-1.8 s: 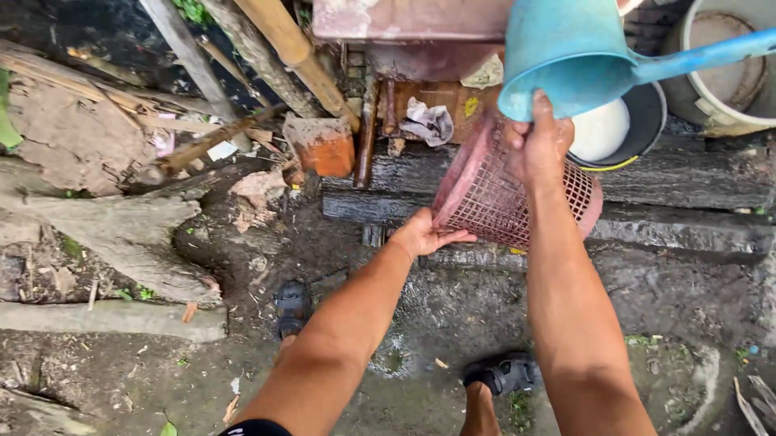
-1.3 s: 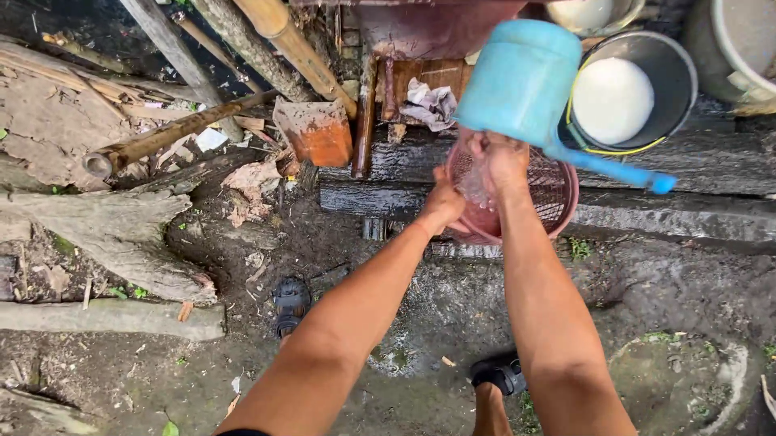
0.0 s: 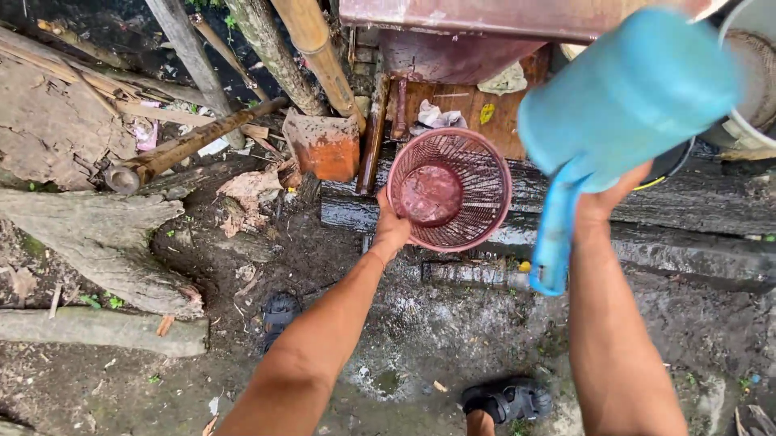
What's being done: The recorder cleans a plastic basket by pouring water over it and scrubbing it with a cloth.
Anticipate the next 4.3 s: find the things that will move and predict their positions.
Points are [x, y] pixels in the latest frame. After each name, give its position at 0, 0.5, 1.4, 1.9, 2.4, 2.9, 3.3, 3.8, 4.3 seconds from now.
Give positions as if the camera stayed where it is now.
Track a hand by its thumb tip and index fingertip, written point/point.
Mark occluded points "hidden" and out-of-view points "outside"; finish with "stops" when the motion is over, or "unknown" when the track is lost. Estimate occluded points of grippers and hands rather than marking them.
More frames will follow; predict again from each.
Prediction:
pink plastic mesh basket: [449, 190] [482, 186] [484, 159] [480, 148] [483, 139] [490, 148] [489, 144] [462, 226] [436, 204]
blue plastic water dipper: [624, 103] outside outside outside outside outside outside [651, 170] [517, 155]
left hand: [407, 217]/[391, 184] [415, 200]/[397, 160] [448, 77]/outside [446, 92]/outside [441, 91]/outside [430, 87]/outside [420, 97]/outside [410, 213]/[403, 181] [382, 207]/[382, 172]
right hand: [615, 142]/[639, 119] outside outside outside [511, 8]/[509, 25] outside outside/[707, 31] [647, 206]/[623, 220] [518, 174]/[505, 184]

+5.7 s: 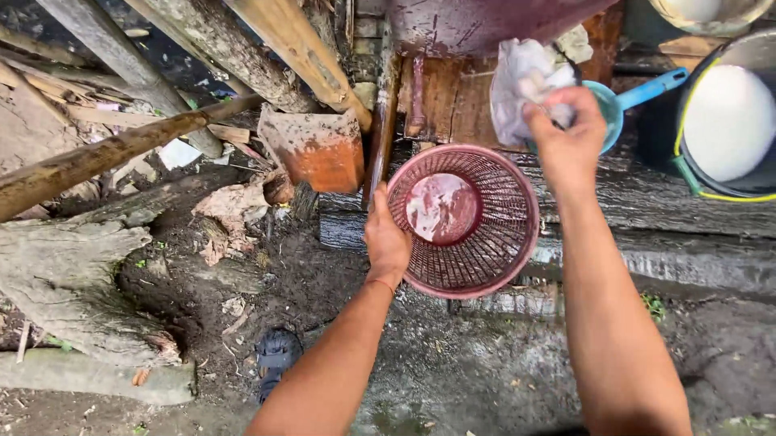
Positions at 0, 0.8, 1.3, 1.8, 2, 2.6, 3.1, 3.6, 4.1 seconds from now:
pink plastic mesh basket: [461, 220] [460, 224] [486, 208] [480, 216] [466, 225] [480, 238] [477, 239] [469, 246] [469, 266]
white-grey cloth: [529, 87] [476, 149] [434, 154] [539, 198] [556, 176] [448, 170] [536, 237] [513, 211] [515, 231]
left hand: [404, 230]/[381, 181] [414, 220]/[401, 179] [411, 200]/[408, 172] [418, 217]/[408, 189] [416, 229]/[388, 202] [421, 214]/[426, 176] [415, 221]/[420, 196] [425, 196]/[406, 163] [419, 232]/[426, 203]
right hand: [528, 108]/[546, 103] [478, 166]/[499, 139] [426, 173]/[413, 163] [548, 194]/[574, 176] [559, 159]/[610, 130] [447, 198]/[438, 166] [536, 228]/[566, 226] [506, 208]/[527, 181] [506, 229]/[527, 206]

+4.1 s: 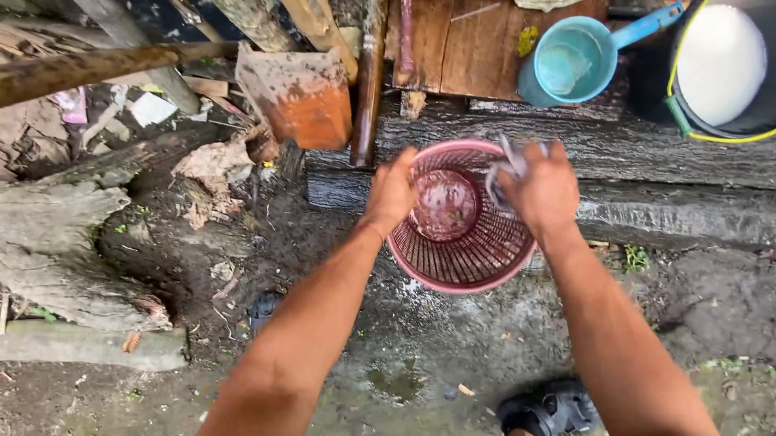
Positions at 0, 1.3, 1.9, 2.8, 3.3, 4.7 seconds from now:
pink plastic mesh basket: [461, 216] [452, 193] [452, 197] [469, 188] [469, 208] [483, 217]
white-grey cloth: [508, 173] [507, 210] [503, 219] [566, 160] [528, 138] [488, 142]
left hand: [410, 184]/[417, 153] [378, 186]/[377, 172] [396, 184]/[377, 147] [402, 191]/[408, 138] [439, 162]/[438, 143] [468, 176]/[473, 161]
right hand: [499, 175]/[520, 151] [509, 202]/[532, 203] [505, 210]/[537, 199] [592, 147]/[580, 147] [533, 151]/[557, 134] [490, 171]/[500, 138]

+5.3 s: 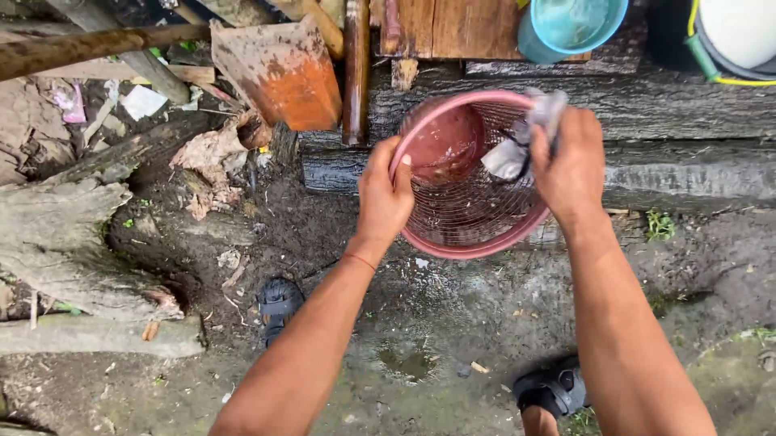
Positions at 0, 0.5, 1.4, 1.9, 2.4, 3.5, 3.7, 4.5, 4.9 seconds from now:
pink plastic mesh basket: [473, 173] [467, 171] [459, 171] [474, 168] [448, 140] [393, 138] [441, 106] [440, 146] [442, 144]
white-grey cloth: [526, 139] [526, 144] [514, 197] [518, 214] [652, 188] [450, 167] [407, 135] [521, 128] [454, 181]
left hand: [406, 153]/[403, 124] [433, 126]/[440, 93] [398, 131]/[390, 107] [440, 242]/[433, 192] [390, 171]/[394, 176] [393, 154]/[383, 137] [397, 154]/[401, 141] [413, 183]/[415, 161] [416, 191]/[417, 169]
right hand: [534, 125]/[552, 121] [537, 142]/[555, 131] [523, 189]/[530, 178] [542, 198]/[540, 190] [714, 206]/[703, 184] [459, 173]/[482, 137] [406, 159]/[409, 128] [512, 126]/[499, 105] [464, 174]/[450, 150]

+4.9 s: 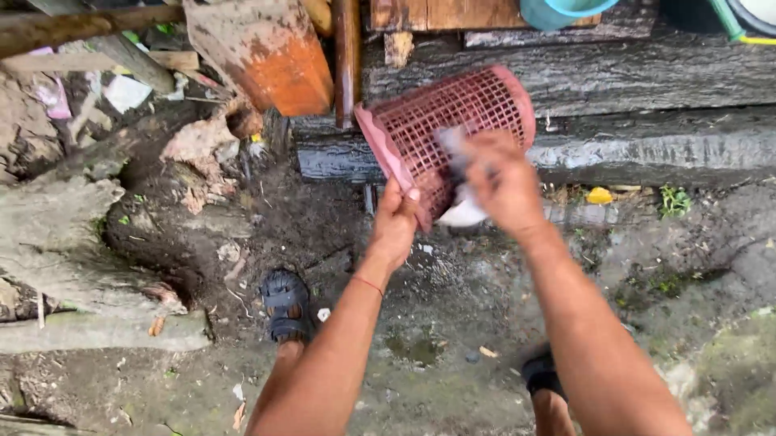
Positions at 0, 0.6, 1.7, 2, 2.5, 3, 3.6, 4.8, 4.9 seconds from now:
pink plastic mesh basket: [445, 136] [446, 100] [466, 120] [467, 128] [455, 134] [471, 132] [462, 99] [466, 106] [459, 108]
white-grey cloth: [458, 176] [484, 129] [457, 127] [557, 123] [472, 142] [560, 123] [507, 84] [488, 88] [425, 135]
left hand: [419, 187]/[419, 163] [423, 183]/[426, 157] [418, 163]/[431, 153] [422, 157]/[431, 142] [408, 143]/[423, 133] [426, 171]/[433, 152] [411, 132]/[426, 136] [415, 114]/[429, 103] [408, 123]/[425, 117]
right hand: [468, 168]/[454, 143] [504, 130]/[490, 109] [474, 154]/[450, 137] [561, 135]/[556, 101] [482, 153]/[473, 139] [566, 114]/[571, 91] [486, 119]/[484, 101] [480, 117]/[471, 111] [426, 155]/[414, 127]

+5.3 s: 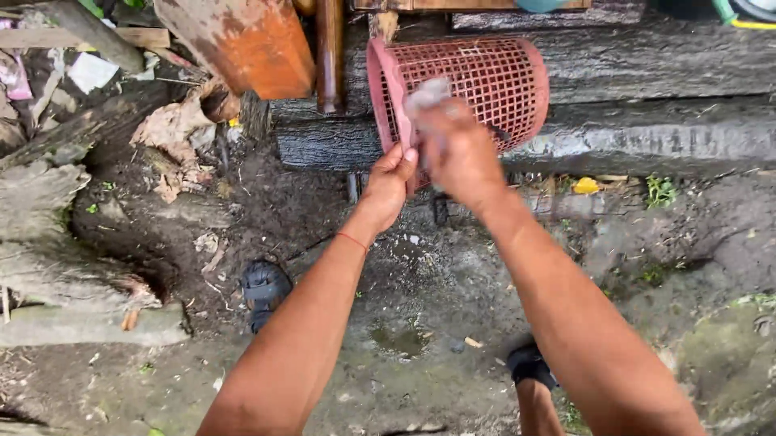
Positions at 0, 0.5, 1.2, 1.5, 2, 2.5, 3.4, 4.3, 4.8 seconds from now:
pink plastic mesh basket: [461, 99] [453, 81] [461, 98] [453, 97] [449, 103] [444, 105] [453, 94] [452, 94] [463, 111]
white-grey cloth: [429, 103] [540, 88] [457, 93] [526, 105] [510, 104] [508, 93] [434, 77] [512, 75] [543, 94]
left hand: [414, 148]/[428, 133] [424, 153]/[434, 133] [403, 120]/[406, 99] [402, 135]/[404, 115] [411, 142]/[415, 119] [409, 150]/[413, 130] [403, 155]/[409, 140] [412, 98]/[411, 75] [422, 157]/[419, 134]
right hand: [431, 135]/[408, 108] [555, 54]/[583, 20] [448, 106]/[448, 73] [533, 89]/[528, 61] [523, 88]/[529, 62] [548, 64]/[564, 59] [422, 107]/[419, 83] [515, 55]/[519, 41] [565, 63]/[572, 46]

